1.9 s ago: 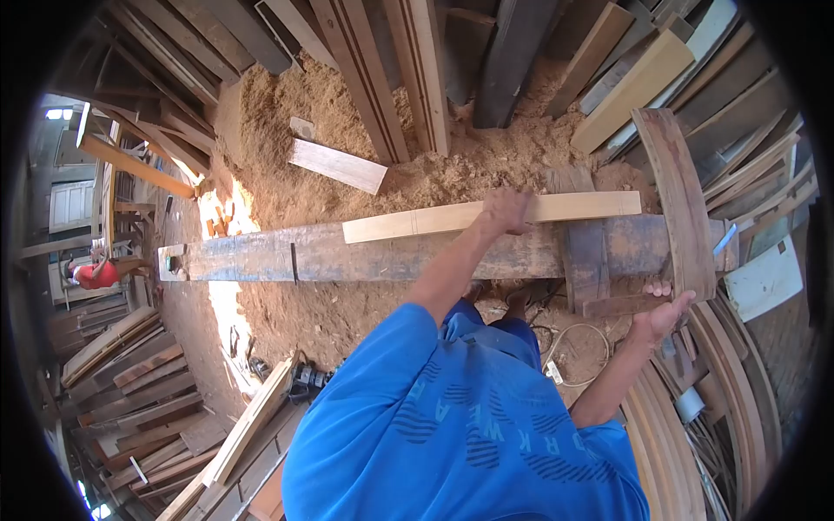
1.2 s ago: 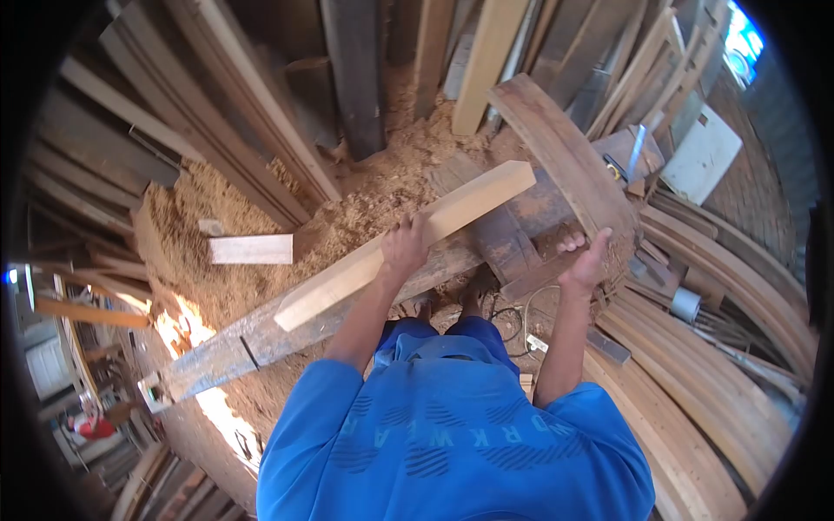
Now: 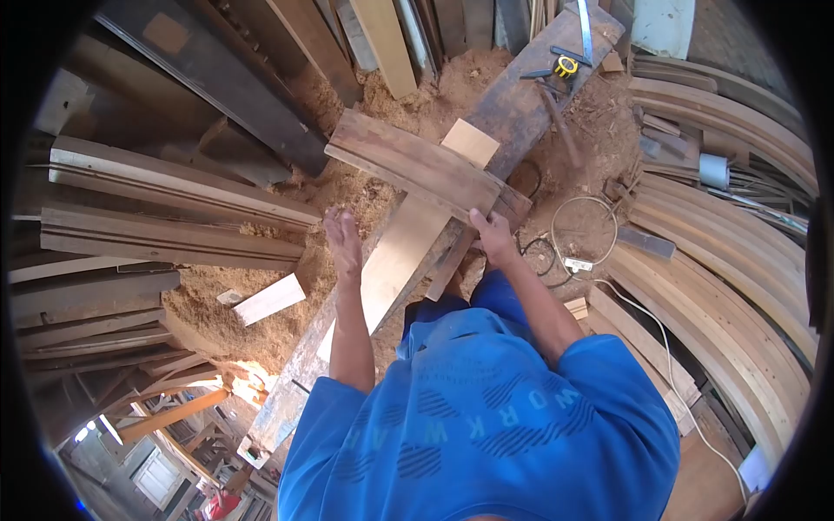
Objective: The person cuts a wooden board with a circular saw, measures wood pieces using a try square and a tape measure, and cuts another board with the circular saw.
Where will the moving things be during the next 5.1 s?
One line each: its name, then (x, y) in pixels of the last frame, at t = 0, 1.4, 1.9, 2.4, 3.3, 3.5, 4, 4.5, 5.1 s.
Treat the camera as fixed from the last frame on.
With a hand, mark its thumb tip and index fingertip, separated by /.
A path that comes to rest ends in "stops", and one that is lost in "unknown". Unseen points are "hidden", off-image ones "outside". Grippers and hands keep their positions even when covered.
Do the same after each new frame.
left hand: (351, 214)/(337, 206) (454, 248)/(451, 217) unknown
right hand: (473, 210)/(467, 213) (462, 199)/(458, 209) (462, 199)/(459, 205) (550, 141)/(566, 133) (461, 140)/(471, 134) (486, 132)/(487, 132) (511, 187)/(511, 201) (544, 234)/(541, 240) (527, 303)/(522, 307)

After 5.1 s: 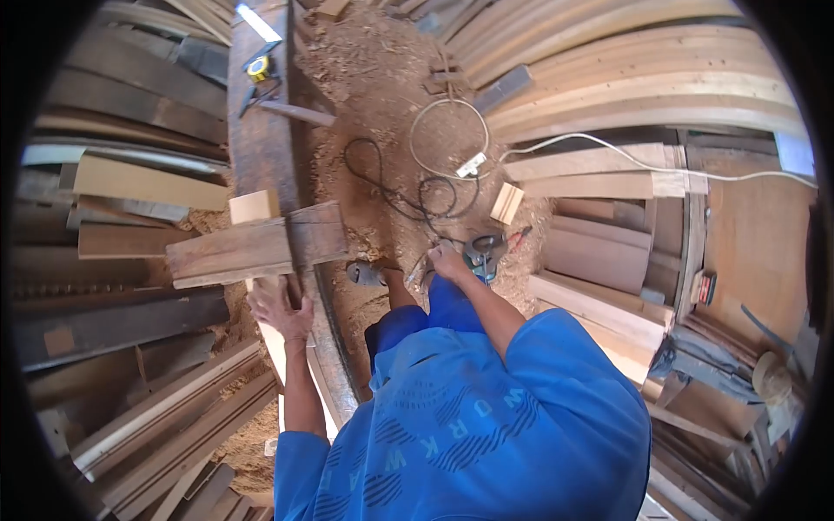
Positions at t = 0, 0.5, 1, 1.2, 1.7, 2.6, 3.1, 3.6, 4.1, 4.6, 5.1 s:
pale wooden board: (271, 319) (274, 315) (251, 309) (252, 306) (277, 313) (268, 315) (270, 321) (278, 338) (283, 347) stops
dark T-shaped wooden saw guide: (232, 253) (235, 257) (228, 278) (228, 275) (236, 255) (220, 262) (217, 268) (215, 272) (219, 265) stops
teal circular saw: (482, 258) (482, 258) (488, 259) (490, 253) (485, 235) (426, 216) (297, 238) (288, 236) (290, 237) stops
left hand: (302, 300)/(283, 276) (301, 304)/(286, 277) (297, 313)/(272, 292) (298, 311)/(274, 290) (300, 301)/(284, 276) (304, 301)/(282, 279) (307, 300)/(285, 278) (307, 300)/(284, 277) (435, 347)/(422, 349) (491, 376)/(480, 361) (452, 359)/(440, 358)
right hand: (430, 251)/(435, 257) (460, 272)/(467, 271) (469, 280)/(470, 266) (474, 268)/(473, 257) (479, 243)/(483, 235) (434, 250)/(436, 236) (305, 273)/(303, 255) (299, 265)/(296, 242) (313, 258)/(305, 238) stops

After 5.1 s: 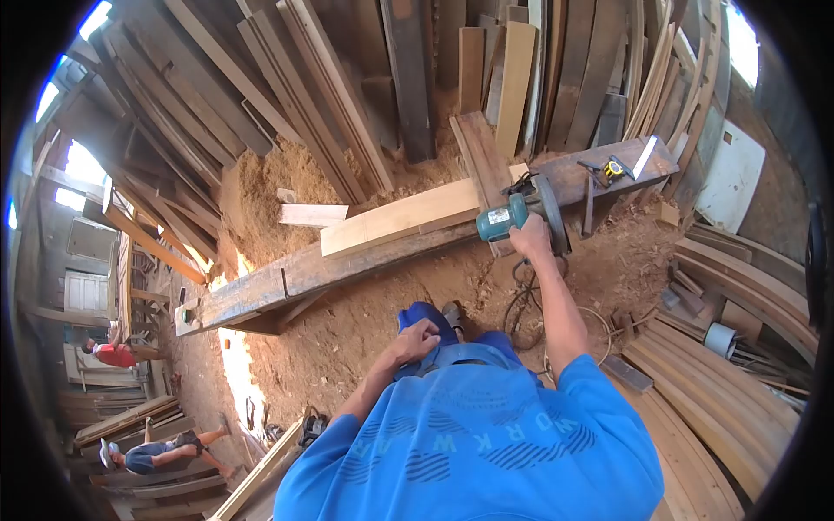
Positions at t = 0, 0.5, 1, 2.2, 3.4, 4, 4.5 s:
pale wooden board: (422, 210) (421, 209) (428, 212) (437, 216) stops
teal circular saw: (524, 214) (523, 214) (523, 211) (540, 218) (552, 227) (549, 245) (527, 205)
left hand: (438, 339)/(434, 331) (454, 216)/(445, 196) (450, 234)/(463, 206) (451, 226)/(467, 207) (448, 229)/(452, 190) stops
right hand: (514, 229)/(520, 223) (513, 231)/(522, 224) (512, 230)/(522, 223) (534, 229)/(537, 224) (546, 235)/(551, 229) (542, 254)/(545, 247) (522, 219)/(528, 214)

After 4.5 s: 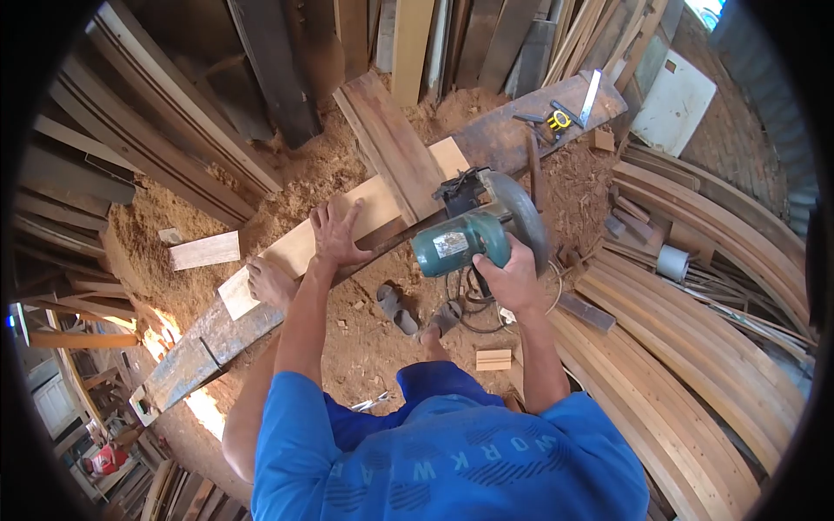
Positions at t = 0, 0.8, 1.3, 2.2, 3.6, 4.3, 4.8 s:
teal circular saw: (482, 232) (472, 229) (461, 228) (442, 232) (442, 233) (437, 225) (474, 247)
right hand: (479, 256)/(484, 242) (471, 251)/(478, 235) (460, 255)/(466, 240) (442, 267)/(447, 254) (442, 270)/(450, 259) (440, 260)/(442, 247) (479, 280)/(481, 264)

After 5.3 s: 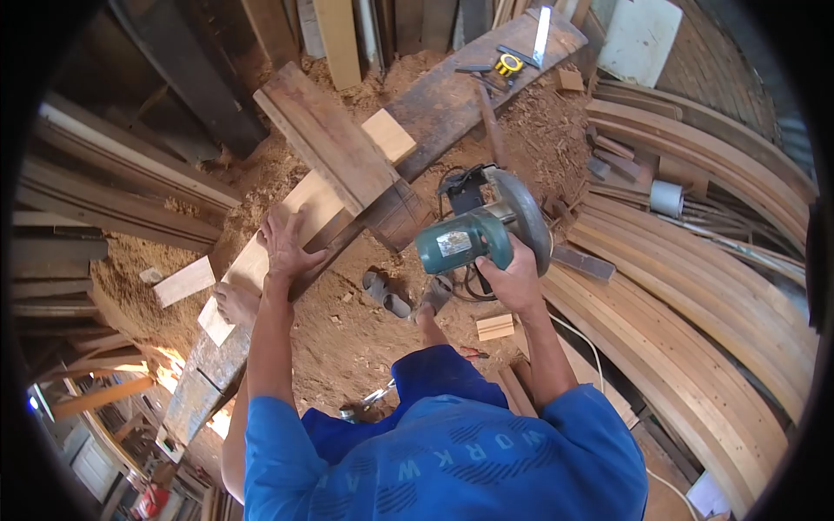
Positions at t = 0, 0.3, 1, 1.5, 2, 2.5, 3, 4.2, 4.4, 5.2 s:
teal circular saw: (486, 229) (487, 232) (482, 232) (484, 231) (475, 229) (424, 213) (396, 217) (373, 205) (372, 202) (365, 195)
right hand: (481, 260)/(484, 240) (479, 259)/(483, 238) (475, 257)/(480, 235) (475, 257)/(479, 236) (474, 265)/(476, 238) (428, 250)/(434, 229) (400, 256)/(407, 237) (382, 246)/(386, 232) (380, 243)/(384, 231) (376, 235)/(374, 220)

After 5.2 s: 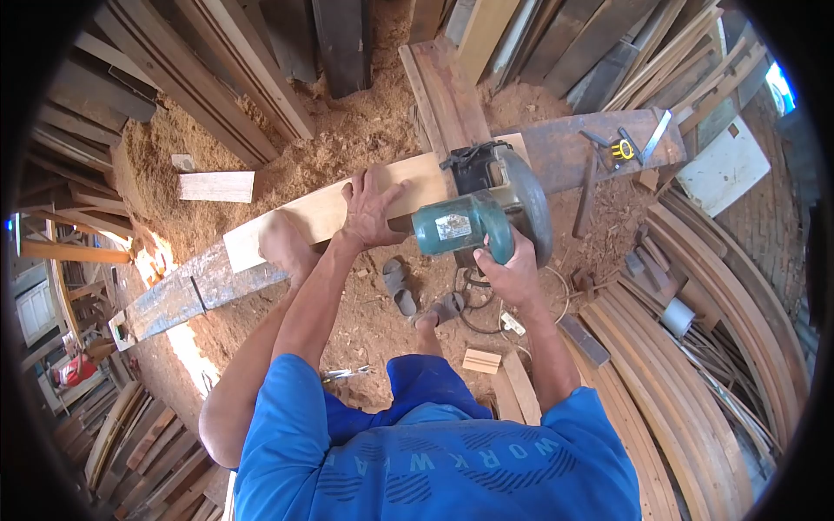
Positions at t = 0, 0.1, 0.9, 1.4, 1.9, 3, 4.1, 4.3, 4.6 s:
teal circular saw: (487, 211) (488, 211) (484, 200) (483, 196) (481, 191) (477, 176) (475, 161) (474, 158) (473, 147)
right hand: (481, 253)/(483, 237) (481, 251)/(484, 238) (479, 240)/(481, 226) (478, 236)/(479, 220) (476, 230)/(478, 212) (470, 211)/(472, 195) (467, 192)/(467, 178) (465, 188)/(464, 173) (458, 173)/(459, 155)

